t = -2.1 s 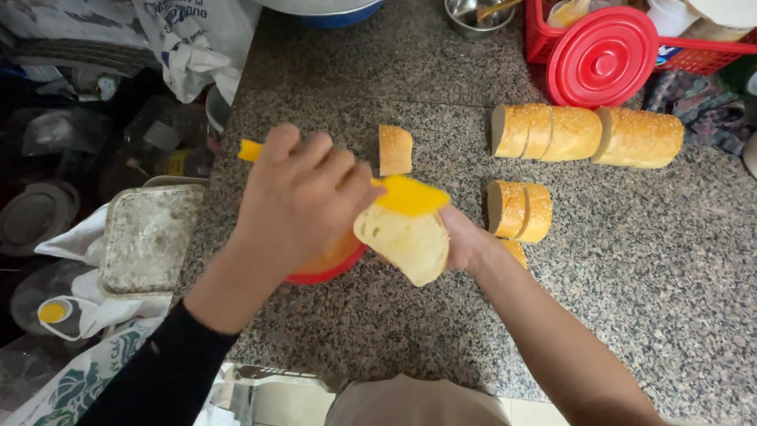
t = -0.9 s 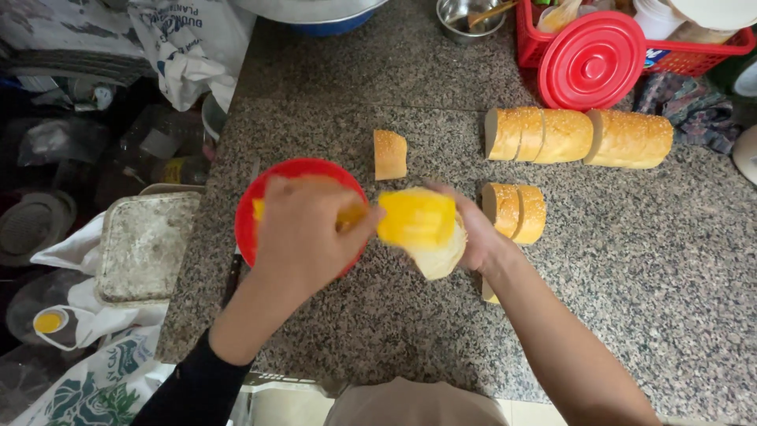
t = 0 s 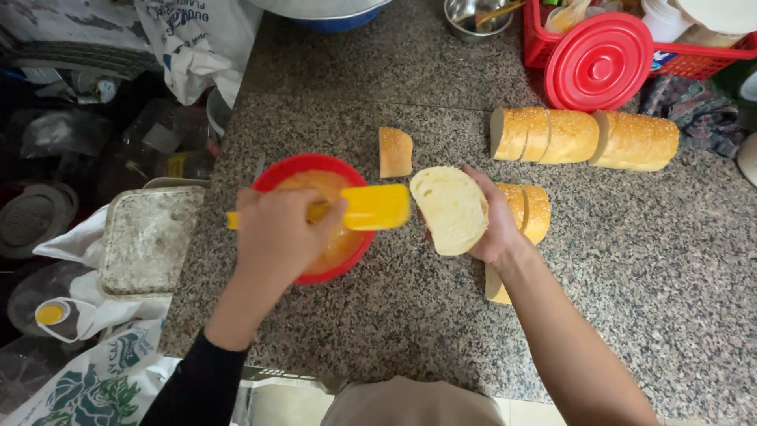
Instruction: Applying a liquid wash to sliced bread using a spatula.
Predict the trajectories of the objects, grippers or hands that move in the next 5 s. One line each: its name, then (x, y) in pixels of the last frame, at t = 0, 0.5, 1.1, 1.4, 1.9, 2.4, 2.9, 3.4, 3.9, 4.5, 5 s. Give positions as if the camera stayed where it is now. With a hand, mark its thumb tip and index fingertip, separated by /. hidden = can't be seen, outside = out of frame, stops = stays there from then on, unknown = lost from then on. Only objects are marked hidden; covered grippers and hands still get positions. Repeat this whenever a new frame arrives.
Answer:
yellow spatula: (329, 211) (307, 210) (284, 211) (306, 209) (295, 209) (336, 175) (331, 193) (305, 167) (276, 204) (308, 213) (302, 199)
sesame bread slice: (451, 211) (422, 221) (412, 219) (418, 211) (418, 211) (404, 215) (416, 210) (415, 212) (424, 209) (424, 208) (415, 203)
left hand: (347, 210)/(328, 208) (322, 206)/(305, 204) (297, 205)/(282, 213) (312, 210)/(311, 216) (304, 202)/(295, 210) (336, 191)/(333, 171) (341, 190)/(328, 182) (323, 165)/(304, 173) (289, 194)/(278, 202) (315, 209)/(312, 217) (308, 204)/(296, 195)
right hand: (466, 167)/(428, 182) (416, 234)/(449, 196) (401, 228)/(430, 183) (431, 189)/(427, 175) (447, 177)/(410, 184) (435, 168)/(402, 167) (447, 163)/(411, 161) (442, 165)/(406, 163) (452, 170)/(417, 180) (452, 180)/(417, 183) (449, 176)/(410, 176)

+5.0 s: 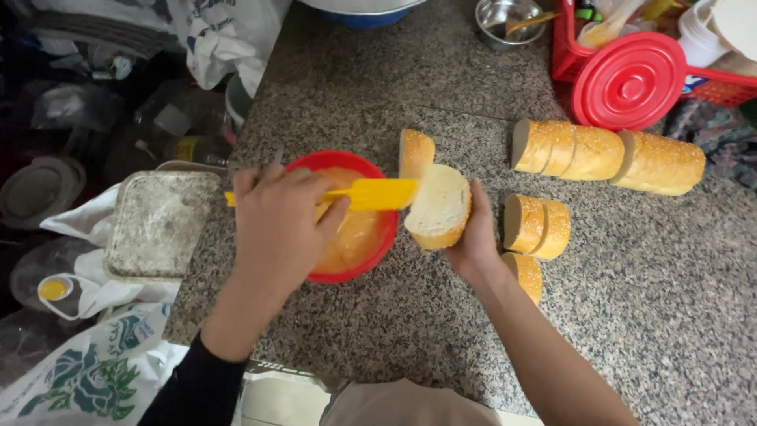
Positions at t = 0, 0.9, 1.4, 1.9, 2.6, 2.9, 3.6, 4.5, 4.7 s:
yellow spatula: (334, 195) (388, 172) (411, 223) (414, 211) (475, 238) (488, 238) (476, 230) (487, 158) (469, 136)
sesame bread slice: (439, 207) (433, 241) (443, 252) (486, 255) (597, 281) (566, 296) (555, 292) (562, 288) (562, 288)
left hand: (340, 201)/(327, 191) (406, 186)/(384, 174) (428, 225)/(404, 211) (433, 217)/(407, 215) (493, 240)/(465, 235) (506, 242)/(478, 240) (496, 233)/(471, 231) (502, 171)/(484, 156) (483, 145)/(466, 129)
right hand: (476, 182)/(435, 179) (443, 189)/(407, 200) (448, 201)/(415, 212) (503, 207)/(463, 213) (636, 260)/(604, 250) (589, 272)/(578, 266) (568, 269)/(566, 263) (548, 158)/(575, 147) (530, 145)/(556, 134)

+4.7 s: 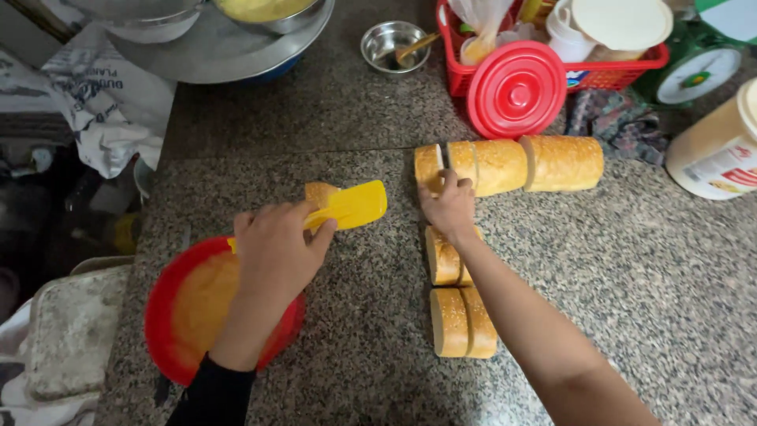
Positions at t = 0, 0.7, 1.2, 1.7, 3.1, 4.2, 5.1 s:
yellow spatula: (316, 218) (240, 208) (167, 318) (191, 330) (134, 324) (153, 337) (159, 344)
sesame bread slice: (429, 168) (398, 172) (371, 249) (353, 275) (344, 307) (356, 282) (347, 278)
left hand: (331, 226)/(314, 210) (253, 213)/(239, 202) (170, 315)/(172, 318) (197, 328)/(196, 332) (160, 325)/(136, 326) (161, 330)/(156, 335) (165, 343)/(155, 346)
right hand: (420, 187)/(444, 170) (379, 172)/(423, 138) (376, 220)/(340, 230) (350, 253)/(318, 258) (333, 276)/(304, 287) (350, 261)/(321, 268) (353, 263)/(318, 268)

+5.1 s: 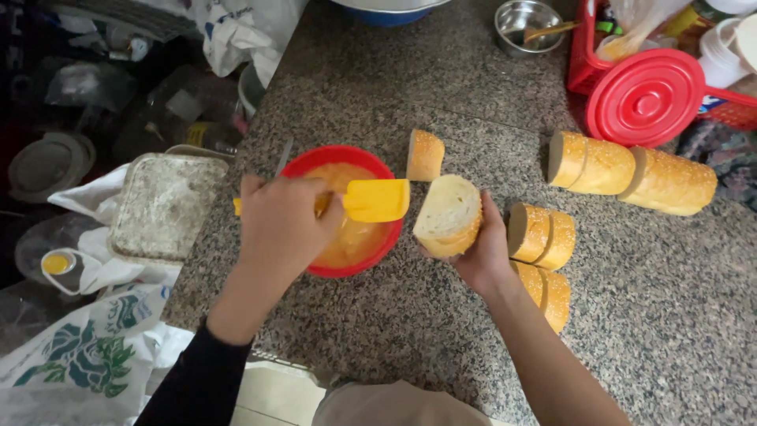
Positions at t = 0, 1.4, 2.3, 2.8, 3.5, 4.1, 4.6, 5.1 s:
yellow spatula: (331, 202) (406, 175) (405, 229) (361, 206) (325, 205) (329, 204) (329, 204) (357, 176)
sesame bread slice: (448, 217) (446, 251) (480, 222) (486, 225) (445, 236) (440, 215) (444, 216) (430, 220)
left hand: (338, 203)/(325, 204) (425, 186)/(400, 180) (416, 226)/(397, 215) (380, 204)/(358, 200) (342, 201)/(321, 196) (336, 205)/(331, 213) (336, 199)/(327, 207) (354, 190)/(350, 175)
right hand: (487, 194)/(445, 192) (463, 204)/(429, 210) (506, 183)/(463, 187) (516, 192)/(473, 191) (432, 258)/(472, 213) (458, 203)/(456, 182) (477, 188)/(441, 187) (465, 184)/(430, 181)

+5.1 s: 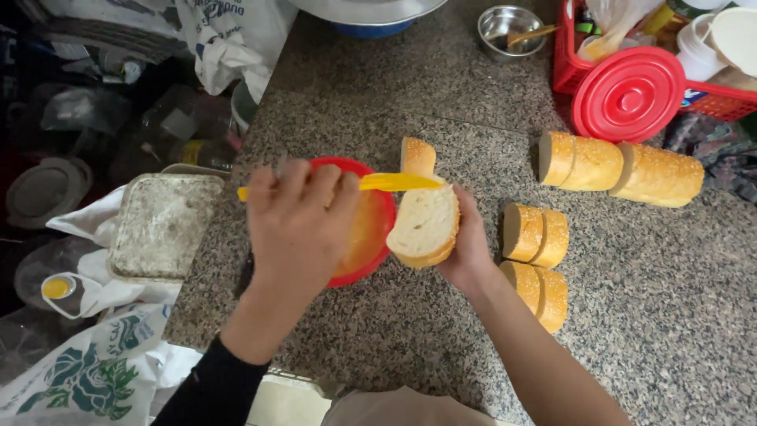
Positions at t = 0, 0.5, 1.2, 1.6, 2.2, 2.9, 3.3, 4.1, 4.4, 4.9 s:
yellow spatula: (349, 185) (342, 205) (346, 174) (303, 186) (292, 196) (327, 214) (316, 212) (374, 226) (391, 197) (392, 206)
sesame bread slice: (425, 224) (443, 221) (445, 230) (468, 192) (462, 186) (441, 221) (436, 220) (428, 231) (434, 253) (437, 256)
left hand: (347, 198)/(342, 183) (351, 212)/(335, 201) (364, 176)/(339, 179) (314, 179)/(294, 180) (303, 188)/(289, 199) (333, 209)/(330, 219) (324, 207)/(313, 205) (383, 232)/(367, 215) (410, 208)/(385, 195) (413, 218)/(390, 210)
right hand: (457, 187)/(423, 185) (472, 184)/(432, 184) (468, 186)/(430, 190) (500, 157)/(458, 157) (492, 160)/(446, 158) (470, 195)/(435, 195) (465, 194)/(431, 190) (445, 191)/(408, 201) (442, 203)/(408, 211) (450, 213)/(415, 218)

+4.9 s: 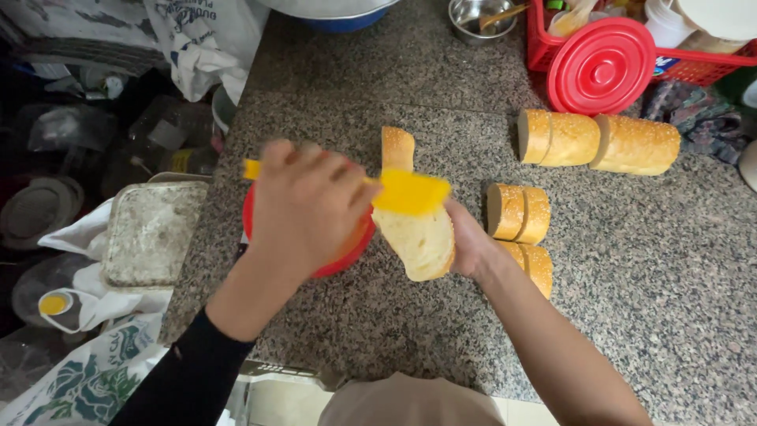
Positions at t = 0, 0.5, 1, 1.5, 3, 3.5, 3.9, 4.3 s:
yellow spatula: (357, 185) (350, 218) (475, 239) (488, 199) (489, 145) (450, 121) (397, 125) (308, 150)
sesame bread slice: (418, 237) (468, 212) (548, 219) (576, 222) (572, 215) stops
sesame bread slice: (535, 137) (535, 137) (535, 137) (535, 137) (542, 132) (510, 125) (490, 127) (456, 163)
left hand: (378, 194)/(356, 189) (373, 221)/(354, 211) (493, 237)/(466, 234) (510, 199)/(481, 200) (507, 154)/(484, 142) (468, 127)/(448, 118) (414, 131)/(394, 122) (320, 149)/(307, 144)
right hand: (427, 194)/(394, 202) (494, 173)/(452, 178) (600, 187)/(556, 184) (617, 196)/(604, 193) (554, 144)/(575, 138) (500, 123)/(555, 93) (501, 102)/(530, 87) (491, 115)/(452, 127)

